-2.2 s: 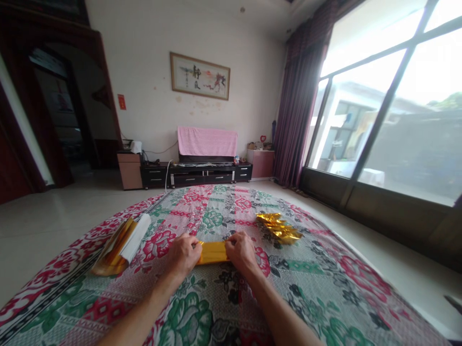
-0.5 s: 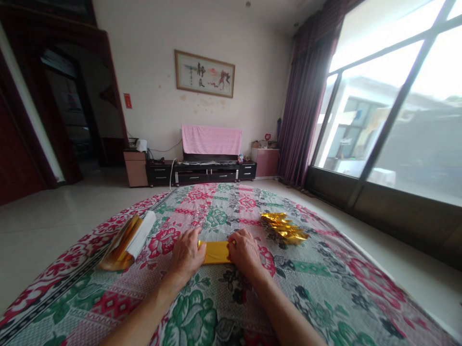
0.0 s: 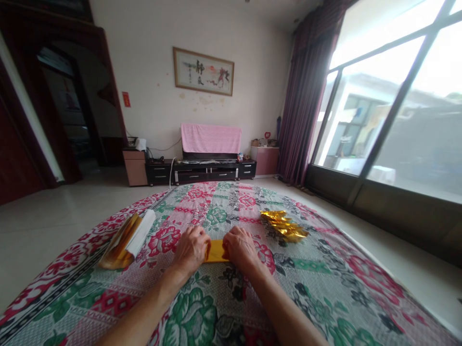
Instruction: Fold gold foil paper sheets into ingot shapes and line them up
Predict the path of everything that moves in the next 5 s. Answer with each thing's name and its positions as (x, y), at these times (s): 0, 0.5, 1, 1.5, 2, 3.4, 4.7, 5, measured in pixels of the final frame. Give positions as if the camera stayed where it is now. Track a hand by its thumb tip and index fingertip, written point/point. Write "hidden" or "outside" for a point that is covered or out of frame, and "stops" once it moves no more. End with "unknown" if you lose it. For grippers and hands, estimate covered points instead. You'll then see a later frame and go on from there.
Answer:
left hand: (206, 242)/(210, 244) (208, 243)/(211, 247) (214, 254)/(210, 248) (215, 255)/(210, 250) (215, 255)/(210, 249) (205, 261)/(209, 256) (205, 240)/(208, 238) (204, 241)/(206, 249)
right hand: (225, 247)/(225, 245) (227, 247)/(224, 247) (224, 255)/(225, 250) (234, 255)/(226, 253) (228, 250)/(229, 250) (237, 252)/(230, 252) (232, 242)/(233, 246) (233, 242)/(235, 247)

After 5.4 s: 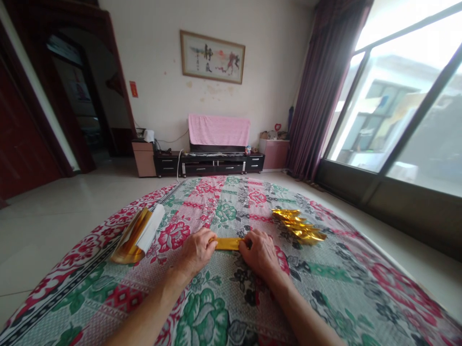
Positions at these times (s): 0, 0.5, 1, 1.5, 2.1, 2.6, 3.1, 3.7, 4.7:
left hand: (215, 241)/(217, 241) (214, 240)/(216, 228) (213, 240)/(218, 236) (215, 240)/(218, 245) (215, 240)/(217, 245) (213, 240)/(217, 244) (213, 239)/(217, 241) (214, 239)/(218, 243) (217, 241)/(218, 237)
right hand: (243, 242)/(246, 247) (243, 241)/(246, 246) (243, 241)/(246, 246) (246, 242)/(244, 245) (249, 242)/(248, 245) (248, 242)/(243, 239) (248, 242)/(244, 240) (247, 244)/(240, 239) (237, 254)/(236, 256)

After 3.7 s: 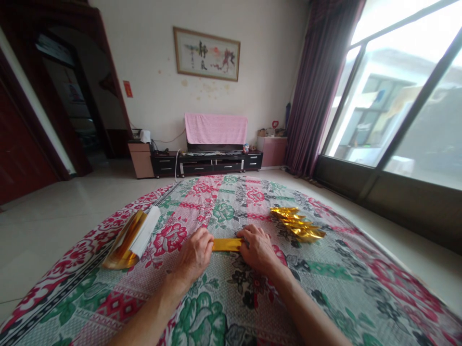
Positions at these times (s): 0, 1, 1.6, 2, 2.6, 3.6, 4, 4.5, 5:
folded gold foil sheet: (227, 245) (225, 254) (217, 244) (218, 252) (223, 259) (221, 261) (222, 261) (225, 255) (228, 247)
left hand: (211, 240)/(215, 244) (214, 242)/(215, 238) (214, 229)/(221, 231) (220, 234)/(225, 231) (229, 240)/(236, 236) (230, 241)/(235, 239) (230, 242)/(236, 240) (232, 249)/(236, 253) (231, 248)/(230, 257)
right hand: (244, 244)/(237, 239) (235, 255)/(234, 257) (222, 245)/(223, 250) (233, 230)/(231, 238) (234, 230)/(228, 231) (232, 233)/(229, 241) (232, 234)/(230, 240) (234, 229)/(232, 231) (241, 228)/(239, 229)

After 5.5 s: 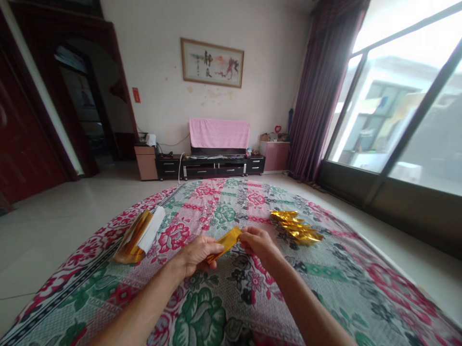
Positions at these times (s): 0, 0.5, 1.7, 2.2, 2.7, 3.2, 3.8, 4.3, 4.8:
left hand: (226, 247)/(220, 253) (214, 241)/(213, 234) (210, 246)/(216, 250) (211, 249)/(216, 256) (210, 249)/(217, 252) (211, 249)/(216, 250) (211, 243)/(216, 248) (211, 241)/(218, 239) (212, 246)/(218, 243)
right hand: (239, 235)/(242, 235) (237, 238)/(235, 240) (244, 247)/(237, 249) (239, 246)/(234, 253) (234, 253)/(227, 253) (234, 250)/(229, 251) (235, 251)/(231, 252) (235, 249)/(230, 247) (236, 247)/(230, 246)

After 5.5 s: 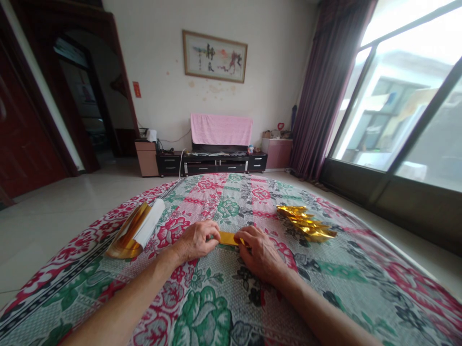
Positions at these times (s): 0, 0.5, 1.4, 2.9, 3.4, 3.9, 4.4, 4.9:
folded gold foil sheet: (228, 238) (226, 239) (230, 241) (243, 245) (244, 243) (245, 244) (246, 246) (241, 251)
left hand: (217, 240)/(220, 243) (212, 237)/(219, 241) (219, 234)/(227, 226) (234, 228)/(235, 239) (239, 227)/(238, 239) (238, 226)/(238, 240) (235, 223)/(240, 236) (232, 224)/(235, 229)
right hand: (242, 244)/(235, 243) (241, 245)/(233, 246) (242, 236)/(238, 242) (243, 220)/(238, 228) (245, 217)/(240, 225) (246, 216)/(242, 224) (246, 216)/(242, 225) (243, 223)/(241, 208)

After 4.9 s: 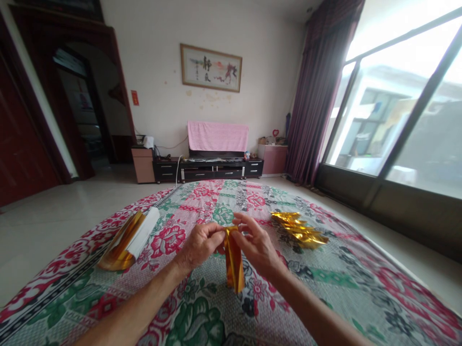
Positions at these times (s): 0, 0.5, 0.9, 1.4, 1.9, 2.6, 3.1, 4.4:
folded gold foil sheet: (234, 259) (228, 261) (231, 264) (231, 263) (231, 263) (232, 264) (231, 258) (222, 250)
left hand: (225, 232)/(229, 237) (225, 235)/(228, 241) (226, 236)/(227, 245) (226, 238)/(226, 249) (226, 237)/(225, 249) (228, 242)/(226, 251) (227, 233)/(230, 241) (214, 226)/(214, 234)
right hand: (236, 231)/(234, 216) (237, 233)/(231, 236) stops

